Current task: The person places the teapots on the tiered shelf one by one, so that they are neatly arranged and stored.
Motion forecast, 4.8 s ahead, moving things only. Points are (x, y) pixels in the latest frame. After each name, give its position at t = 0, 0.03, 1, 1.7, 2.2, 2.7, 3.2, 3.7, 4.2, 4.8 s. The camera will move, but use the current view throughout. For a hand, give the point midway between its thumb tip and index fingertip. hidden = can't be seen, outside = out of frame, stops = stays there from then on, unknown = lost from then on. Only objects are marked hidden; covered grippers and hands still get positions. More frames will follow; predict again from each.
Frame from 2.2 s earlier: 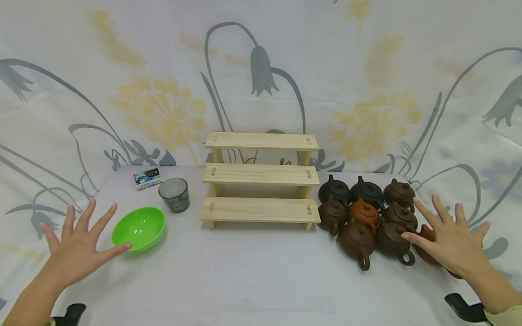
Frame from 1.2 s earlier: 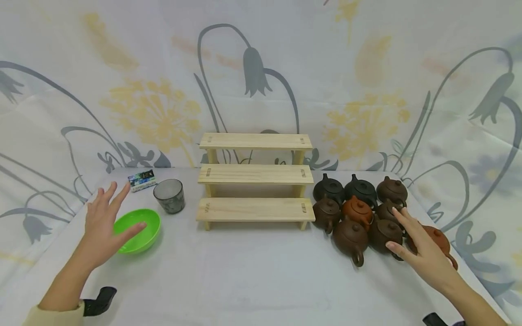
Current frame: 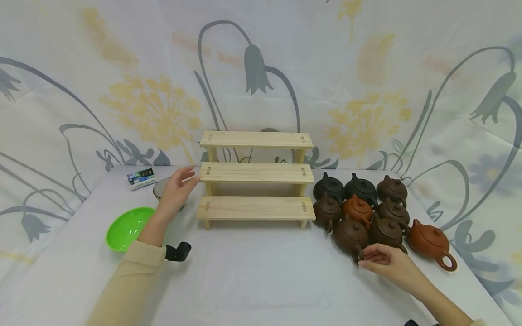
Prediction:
round brown teapot: (351, 235) (351, 235) (356, 231) (334, 205) (304, 180) (269, 155) (237, 137) (221, 127) stops
right hand: (362, 257) (361, 258) (365, 252) (348, 222) (321, 198) (283, 170) (244, 149) (221, 139) (221, 142) (270, 164)

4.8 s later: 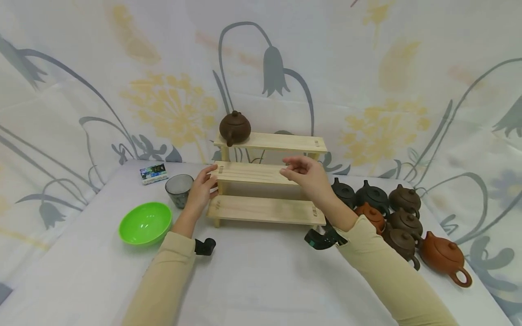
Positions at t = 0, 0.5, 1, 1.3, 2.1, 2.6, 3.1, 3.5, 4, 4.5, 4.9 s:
dark brown teapot: (340, 219) (340, 219) (340, 219) (340, 219) (339, 217) (339, 204) (334, 185) (313, 159) (283, 137) (270, 129) (269, 130)
right hand: (283, 166) (319, 191) (334, 217) (342, 225) (340, 232) (344, 218) (337, 197) (315, 173) (286, 149) (273, 140) (273, 140)

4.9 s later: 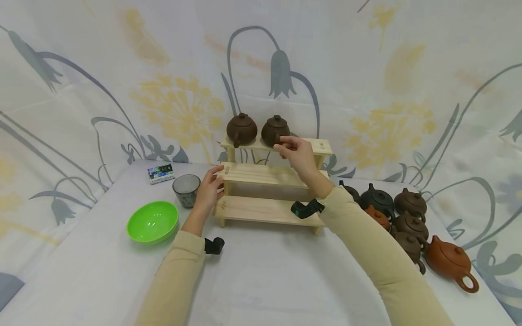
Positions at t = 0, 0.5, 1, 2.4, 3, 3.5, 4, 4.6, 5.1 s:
dark brown teapot: (409, 245) (409, 245) (409, 245) (409, 245) (409, 245) (409, 245) (400, 232) (390, 217) (358, 193)
right hand: (279, 142) (296, 157) (323, 180) (396, 230) (418, 256) (414, 267) unknown

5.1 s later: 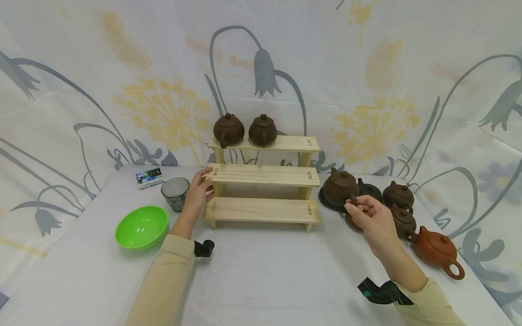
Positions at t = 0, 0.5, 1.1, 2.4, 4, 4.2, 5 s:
dark brown teapot: (340, 188) (318, 156) (300, 136) stops
right hand: (348, 203) (325, 167) (305, 147) (350, 177) (449, 249) (452, 256) (444, 259)

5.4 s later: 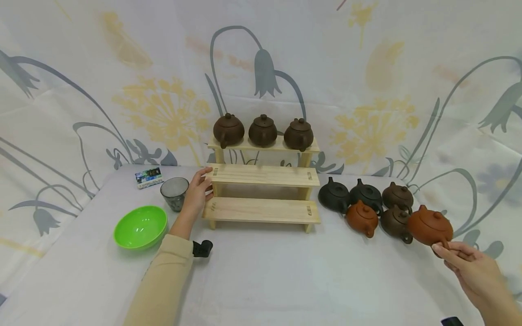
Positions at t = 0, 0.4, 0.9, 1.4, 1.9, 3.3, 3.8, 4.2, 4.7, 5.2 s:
large red clay teapot: (414, 226) (395, 208) (345, 193) (309, 184) (272, 179) (225, 167) stops
left hand: (214, 172) (214, 172) (214, 172) (214, 173) (214, 172) (213, 172) (213, 172) (213, 172) (213, 176) (212, 192)

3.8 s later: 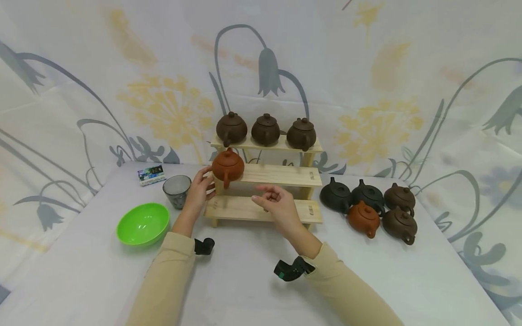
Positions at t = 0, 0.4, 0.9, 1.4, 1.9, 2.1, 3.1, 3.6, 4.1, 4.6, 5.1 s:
small red clay teapot: (364, 218) (364, 218) (364, 218) (364, 218) (364, 218) (364, 218) (367, 218) (361, 204) (334, 191) (297, 181) (271, 172)
left hand: (215, 170) (215, 170) (215, 175) (214, 191) (214, 199) (215, 202) stops
right hand: (257, 193) (286, 201) (335, 217) (380, 231) unknown

